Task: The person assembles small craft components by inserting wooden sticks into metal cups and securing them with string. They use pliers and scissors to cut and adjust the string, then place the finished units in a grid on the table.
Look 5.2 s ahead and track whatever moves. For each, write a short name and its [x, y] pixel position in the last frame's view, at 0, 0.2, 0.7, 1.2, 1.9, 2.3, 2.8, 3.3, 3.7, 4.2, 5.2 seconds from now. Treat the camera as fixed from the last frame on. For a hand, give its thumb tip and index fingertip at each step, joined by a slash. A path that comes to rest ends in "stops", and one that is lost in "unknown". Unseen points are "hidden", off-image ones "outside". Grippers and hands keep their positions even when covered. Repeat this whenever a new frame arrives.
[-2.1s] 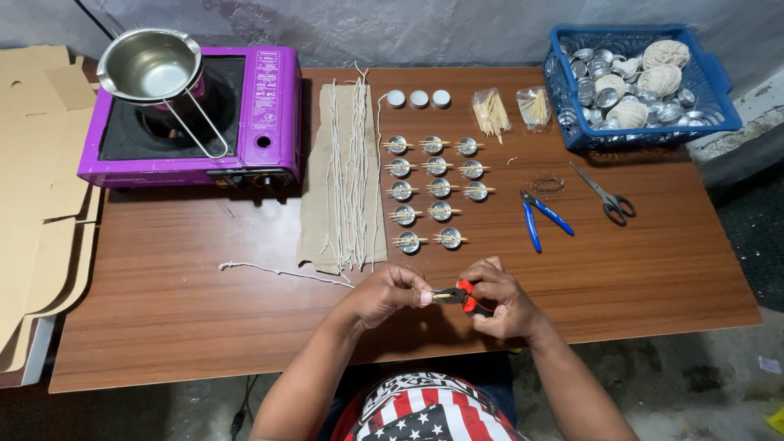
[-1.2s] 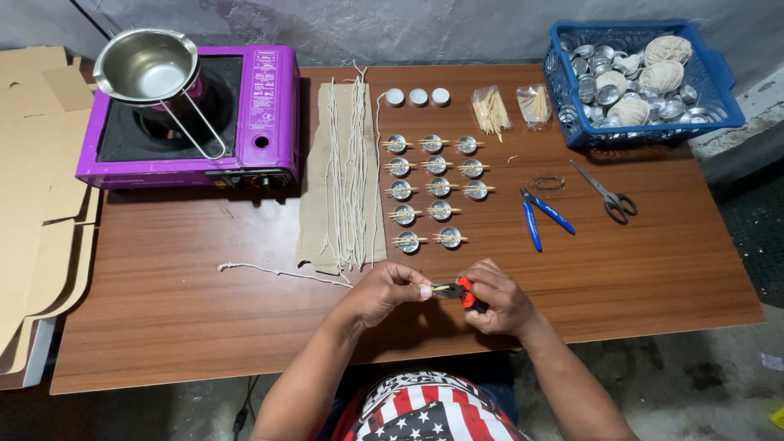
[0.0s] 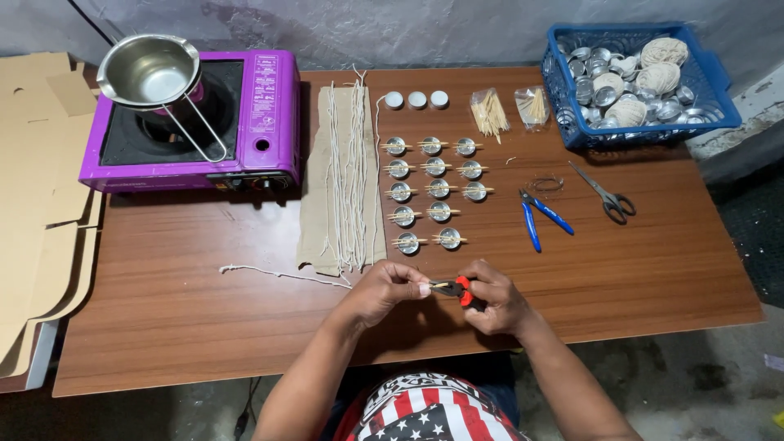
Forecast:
red and black needle-nose pliers: [461, 289] [460, 289] [459, 290] [562, 205] [591, 199] stops
wooden toothpick wick holder: [436, 285] [435, 287] [435, 285] [422, 253] [410, 243] [426, 240] [429, 241] [438, 229] [438, 236] [430, 247] [434, 257]
short white wick piece: hidden hidden hidden [406, 281] [406, 281] [406, 281] [406, 281] [407, 282] [411, 241] [422, 237] [429, 245]
left hand: [433, 297]/[434, 288] [434, 298]/[435, 289] [432, 295]/[433, 286] [418, 262]/[417, 254] [403, 254]/[408, 241] [411, 246]/[415, 227] [404, 270]/[403, 267] [400, 281]/[395, 280] [409, 248]/[408, 241] [419, 238]/[418, 229] [423, 252]/[427, 248]
right hand: [467, 302]/[473, 300] [466, 303]/[473, 303] [457, 310]/[471, 303] [551, 221]/[564, 229] [581, 206]/[594, 206] [445, 240]/[440, 231] [436, 245]/[434, 241] [444, 241]/[440, 234] [446, 247]/[443, 241] [438, 257]/[435, 255] [441, 264]/[436, 263]

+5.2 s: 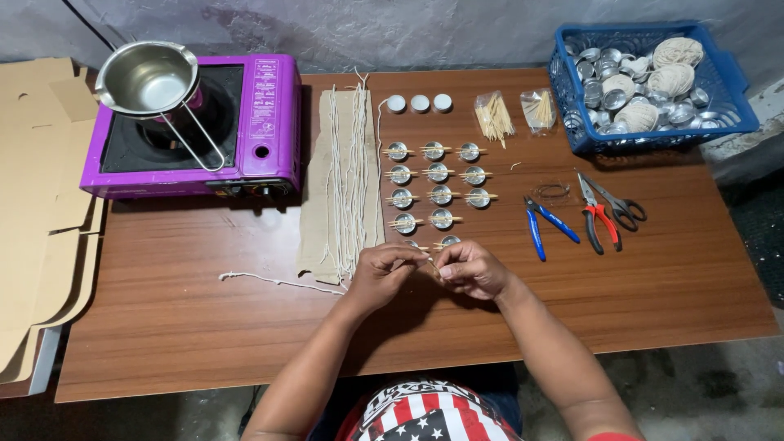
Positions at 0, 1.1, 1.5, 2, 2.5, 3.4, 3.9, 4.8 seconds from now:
wooden toothpick wick holder: [434, 266] [429, 279] [430, 282] [428, 281] [427, 282] [428, 281] [428, 281] [430, 258]
left hand: [422, 262]/[426, 258] [424, 280]/[412, 265] [427, 284]/[409, 267] [426, 284]/[404, 266] [427, 282]/[405, 266] [427, 284]/[405, 268] [428, 282]/[404, 268] [418, 259]/[421, 252]

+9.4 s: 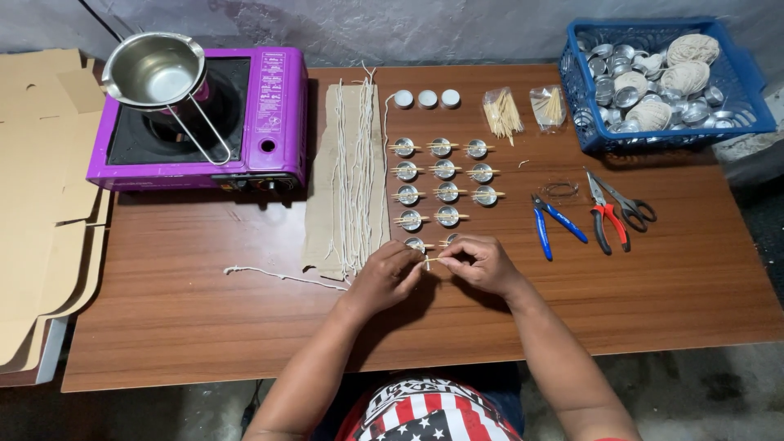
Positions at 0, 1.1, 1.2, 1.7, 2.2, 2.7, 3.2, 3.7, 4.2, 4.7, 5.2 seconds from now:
wooden toothpick wick holder: [432, 260] [431, 258] [431, 258] [431, 259] [430, 262] [430, 262] [430, 261] [431, 258] [423, 246] [422, 236] [417, 236]
short white wick piece: [428, 263] [427, 261] [427, 261] [427, 263] [428, 264] [430, 265] [429, 263] [425, 262] [416, 249] [417, 239] [412, 239]
left hand: [424, 265]/[424, 260] [421, 264]/[422, 259] [419, 262]/[422, 259] [419, 264]/[421, 260] [420, 264]/[422, 260] [420, 264]/[422, 262] [419, 263]/[421, 261] [419, 263]/[418, 260] [411, 254]/[414, 249] [409, 245]/[410, 240] [408, 245]/[407, 238]
right hand: [441, 260]/[440, 258] [438, 260]/[436, 258] [439, 260]/[437, 258] [436, 264]/[436, 256] [432, 266]/[432, 257] [430, 268]/[433, 260] [433, 263]/[434, 257] [445, 260]/[445, 258] [613, 126]/[612, 117] [621, 109]/[595, 112] [618, 111]/[601, 116]

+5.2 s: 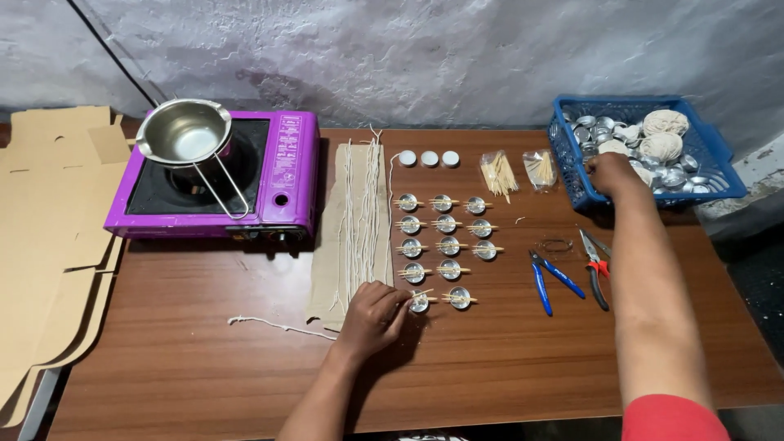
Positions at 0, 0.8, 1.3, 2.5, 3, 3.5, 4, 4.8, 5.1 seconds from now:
red and black needle-nose pliers: [597, 266] [597, 266] [597, 266] [597, 266] [597, 266] [597, 266] [597, 266] [605, 263] [509, 328]
wooden toothpick wick holder: [419, 294] [418, 301] [418, 302] [425, 316] [426, 319] [428, 318] [428, 317] [433, 319] [434, 321]
short white wick piece: [414, 296] [414, 303] [414, 306] [421, 320] [424, 322] stops
left hand: [410, 302]/[409, 296] [408, 307]/[410, 304] [408, 308]/[409, 305] [417, 320]/[416, 316] [415, 321]/[415, 320] [418, 321]/[417, 320] [418, 321]/[419, 322] [422, 329]/[425, 331] [418, 326]/[422, 328]
right hand: [602, 177]/[587, 181] [503, 294]/[499, 267] [483, 292]/[499, 266] [429, 321]/[428, 317] [432, 323]/[432, 319] [435, 321]/[434, 316] [508, 284]/[508, 283] [598, 278]/[611, 291] [526, 338]/[524, 352]

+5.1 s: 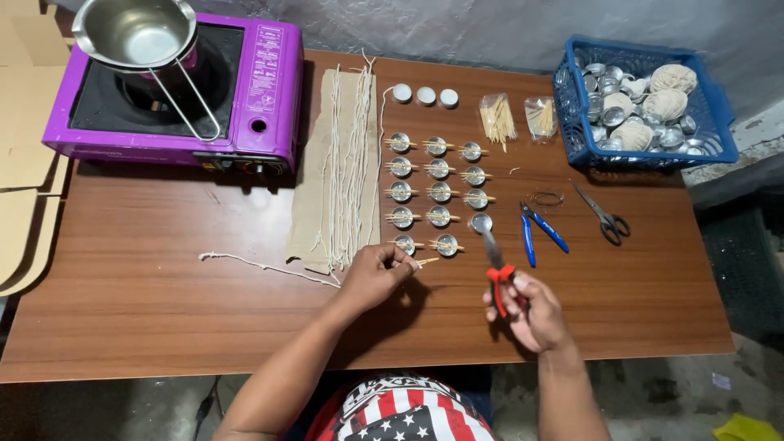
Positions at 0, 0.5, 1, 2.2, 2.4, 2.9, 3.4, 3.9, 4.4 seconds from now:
red and black needle-nose pliers: [500, 272] [446, 292] [442, 289] [491, 263] [569, 230] [593, 222] stops
right hand: [515, 282]/[511, 295] [461, 304]/[459, 319] [456, 301]/[455, 318] [499, 279]/[491, 289] [557, 245]/[568, 253] [584, 234]/[595, 241] [514, 236]/[529, 219] [472, 231]/[489, 216] [442, 262]/[437, 253]

